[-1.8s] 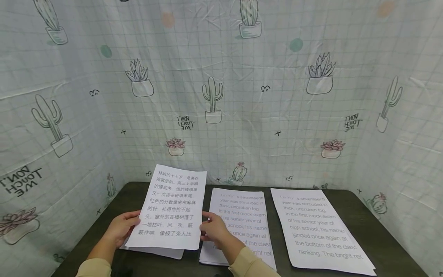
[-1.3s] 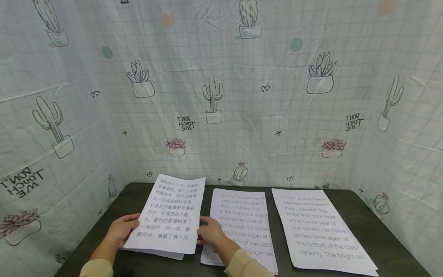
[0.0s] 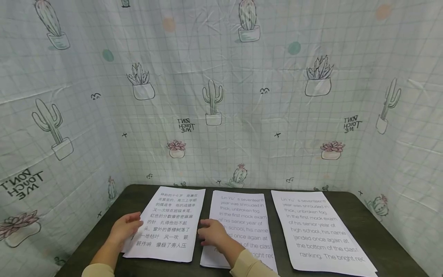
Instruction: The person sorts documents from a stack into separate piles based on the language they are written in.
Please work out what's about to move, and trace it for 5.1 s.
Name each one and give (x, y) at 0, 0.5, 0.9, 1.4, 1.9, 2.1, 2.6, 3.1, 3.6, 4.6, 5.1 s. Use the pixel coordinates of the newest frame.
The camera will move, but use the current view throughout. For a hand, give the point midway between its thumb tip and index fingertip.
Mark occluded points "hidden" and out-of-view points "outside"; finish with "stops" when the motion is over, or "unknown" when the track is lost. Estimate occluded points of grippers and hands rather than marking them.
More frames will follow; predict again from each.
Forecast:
English text sheet: (239, 227) (239, 227) (239, 227) (239, 227) (239, 227) (239, 227) (239, 227) (238, 227) (238, 225) (238, 218) (246, 211)
left hand: (150, 216) (172, 213) (189, 215) (207, 218) (219, 221) (218, 221) (216, 225) (217, 229) (216, 228) (217, 224) (222, 221)
right hand: (208, 225) (220, 220) (234, 219) (252, 220) (269, 224) (275, 225) (277, 231) (275, 234) (275, 234) (276, 231) (286, 228)

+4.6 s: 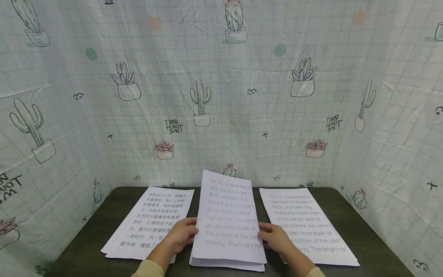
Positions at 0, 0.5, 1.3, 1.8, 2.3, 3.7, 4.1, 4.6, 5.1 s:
English text sheet: (228, 217) (235, 210) (264, 209) (280, 210) (293, 214) (299, 224) stops
left hand: (207, 224) (213, 220) (240, 221) (256, 221) (270, 225) (275, 225) (263, 219) (247, 215) (227, 212)
right hand: (265, 227) (274, 224) (305, 224) (322, 227) (337, 229) (346, 231) (328, 223) (311, 220) (294, 218)

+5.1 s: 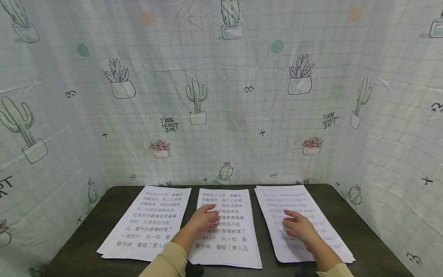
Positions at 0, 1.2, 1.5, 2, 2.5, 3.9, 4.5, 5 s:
large-print Chinese sheet: (225, 225) (225, 225) (225, 225) (226, 225) (226, 222) (214, 206) (190, 205) (173, 208)
left hand: (225, 210) (200, 221) (201, 225) (205, 230) (205, 229) (192, 220) (169, 219) (151, 222)
right hand: (291, 215) (264, 224) (264, 227) (263, 231) (262, 232) (252, 220) (229, 218) (212, 221)

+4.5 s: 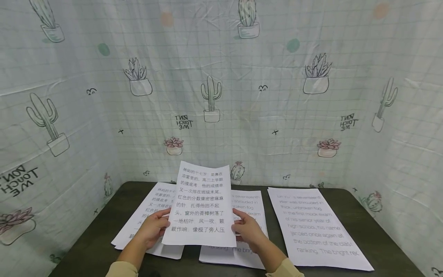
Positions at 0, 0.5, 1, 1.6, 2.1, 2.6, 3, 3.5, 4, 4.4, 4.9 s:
large-print Chinese sheet: (201, 202) (184, 205) (173, 208) (165, 214) stops
left hand: (180, 216) (163, 218) (150, 220) (141, 222) (141, 221) (140, 215) (157, 212) (182, 213) (198, 213) (209, 213) (213, 217)
right hand: (240, 218) (222, 220) (210, 222) (200, 226) (198, 227) (204, 221) (210, 219) (224, 219) (244, 218) (261, 219) (275, 223)

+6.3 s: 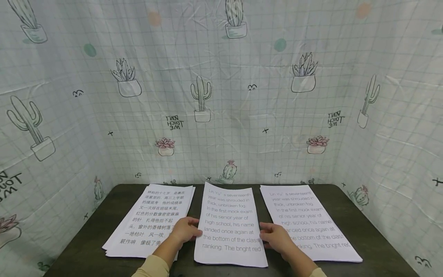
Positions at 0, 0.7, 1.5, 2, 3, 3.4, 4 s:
English text sheet: (230, 222) (230, 221) (233, 208) (256, 207) (291, 210) (300, 215) (307, 222)
left hand: (208, 227) (209, 225) (211, 219) (233, 218) (267, 221) (277, 224) (283, 229)
right hand: (266, 229) (267, 229) (272, 224) (296, 224) (336, 227) (347, 228) (352, 233)

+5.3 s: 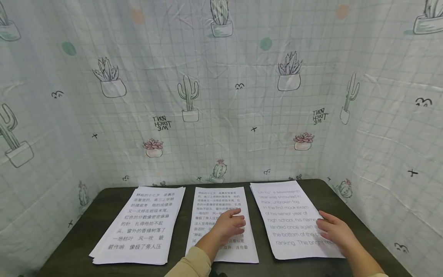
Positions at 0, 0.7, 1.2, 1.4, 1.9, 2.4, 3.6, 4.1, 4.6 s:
small-print Chinese sheet: (221, 222) (221, 222) (221, 222) (221, 222) (221, 222) (221, 222) (208, 212) (187, 211) (170, 214)
left hand: (250, 215) (211, 214) (195, 215) (194, 216) (195, 220) (198, 226) (184, 223) (163, 225) (147, 228)
right hand: (323, 215) (291, 212) (274, 214) (269, 215) (260, 223) (258, 225) (244, 221) (224, 220) (208, 222)

